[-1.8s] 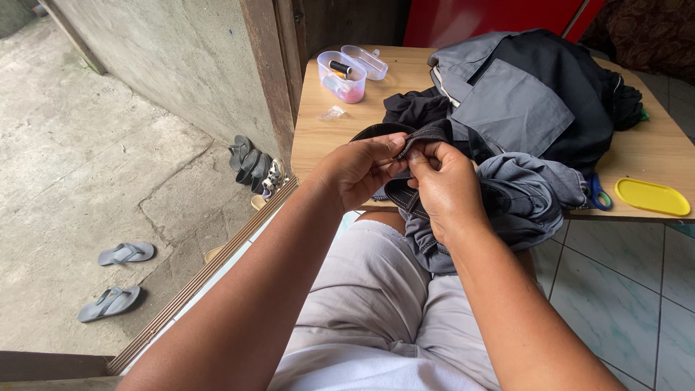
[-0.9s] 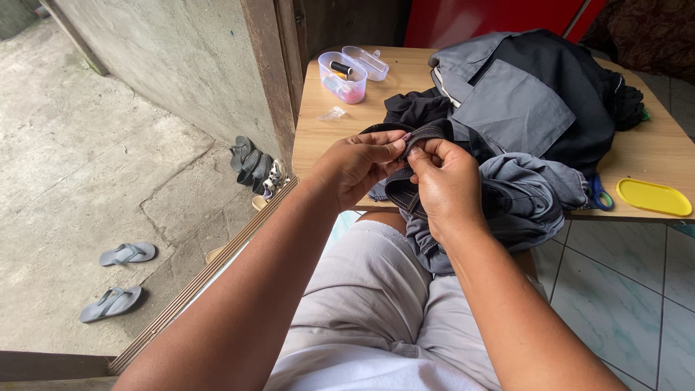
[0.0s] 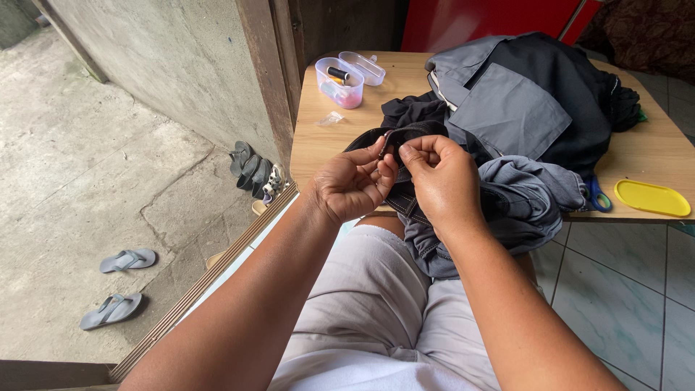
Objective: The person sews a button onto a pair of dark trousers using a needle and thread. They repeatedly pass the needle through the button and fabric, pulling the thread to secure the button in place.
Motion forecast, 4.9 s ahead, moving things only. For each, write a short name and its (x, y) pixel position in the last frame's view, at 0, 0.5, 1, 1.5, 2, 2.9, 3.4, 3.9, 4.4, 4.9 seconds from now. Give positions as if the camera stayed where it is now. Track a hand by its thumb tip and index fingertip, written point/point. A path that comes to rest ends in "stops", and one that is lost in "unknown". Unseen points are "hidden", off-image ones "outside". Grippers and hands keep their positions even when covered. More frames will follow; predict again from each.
dark trousers: (408, 193) (407, 193) (410, 191) (405, 191) (419, 186) (431, 187) (426, 194) (430, 188) stops
sewing needle with thread: (399, 150) (397, 148) (410, 149) (422, 151) (435, 152) (556, 148) (422, 146) (546, 161) (449, 130) (546, 127)
left hand: (378, 138)/(386, 148) (384, 142)/(390, 147) (397, 146)/(406, 138) (403, 149)/(407, 138) (410, 146)/(410, 132) (408, 149)/(410, 136) (408, 148)/(407, 134) (407, 145)/(405, 133) (412, 147)/(411, 136) (412, 150)/(413, 139)
right hand: (403, 147)/(405, 152) (401, 144)/(401, 151) (406, 148)/(407, 151) (411, 161)/(416, 147) (440, 161)/(445, 150) (569, 123)/(561, 130) (423, 146)/(436, 153) (544, 152)/(557, 155) (451, 128)/(462, 130) (546, 126)/(557, 129)

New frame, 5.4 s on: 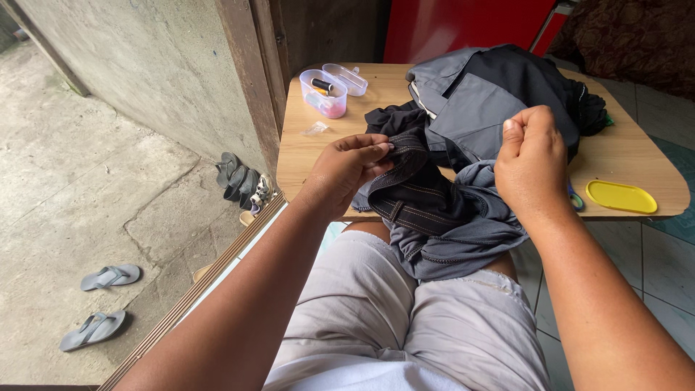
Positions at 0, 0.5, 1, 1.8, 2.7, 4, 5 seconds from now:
dark trousers: (417, 190) (418, 191) (405, 194) (401, 199) (394, 203) (404, 179) (413, 189)
small purple button: (389, 148) (384, 155) (382, 156) (383, 159) hidden (385, 157) (360, 127)
sewing needle with thread: (507, 121) (499, 126) (395, 144) (384, 155) hidden hidden hidden
left hand: (382, 148)/(386, 143) (380, 157)/(384, 148) (378, 157)/(376, 144) (379, 158)/(371, 143) (366, 160)/(359, 141) (375, 161)/(381, 148) (354, 131)/(353, 117)
right hand: (507, 122)/(516, 127) (503, 130)/(507, 139) (402, 139)/(401, 138) (387, 152)/(391, 152) (367, 157)/(372, 152) (385, 167)/(379, 166) (576, 167)/(570, 160)

